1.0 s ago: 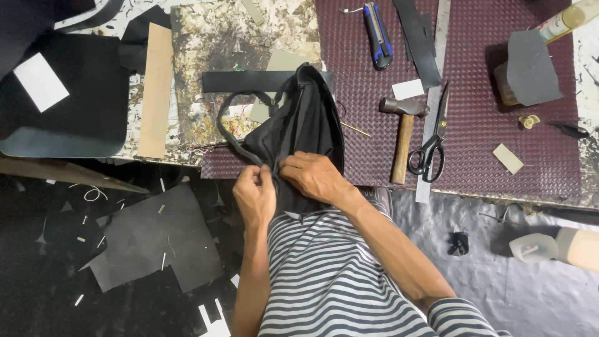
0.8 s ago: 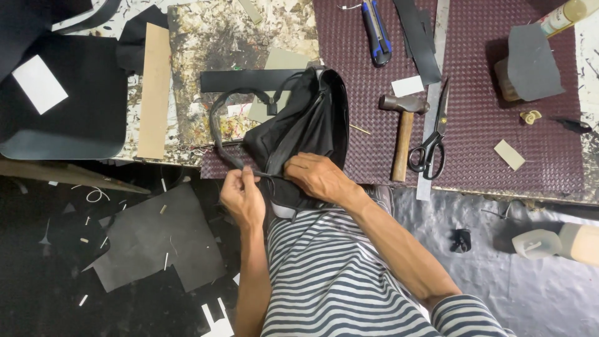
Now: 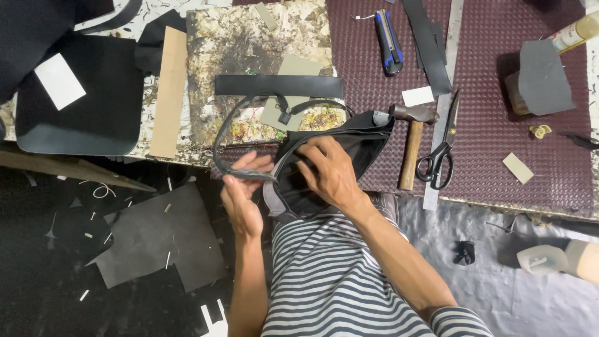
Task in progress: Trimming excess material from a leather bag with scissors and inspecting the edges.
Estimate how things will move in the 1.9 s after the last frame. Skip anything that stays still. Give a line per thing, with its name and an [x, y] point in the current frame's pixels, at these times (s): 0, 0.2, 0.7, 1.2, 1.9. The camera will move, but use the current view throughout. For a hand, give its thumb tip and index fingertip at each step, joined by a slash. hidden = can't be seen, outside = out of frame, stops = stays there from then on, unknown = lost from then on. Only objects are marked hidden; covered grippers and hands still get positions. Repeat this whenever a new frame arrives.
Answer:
left hand: [221, 177]/[255, 154] [293, 192]/[261, 159] [258, 171]/[272, 158] [275, 171]/[265, 165] [273, 179]/[259, 162]
right hand: [298, 160]/[299, 152] [293, 152]/[296, 147] [288, 179]/[280, 180] [298, 177]/[272, 168] [292, 161]/[272, 157]

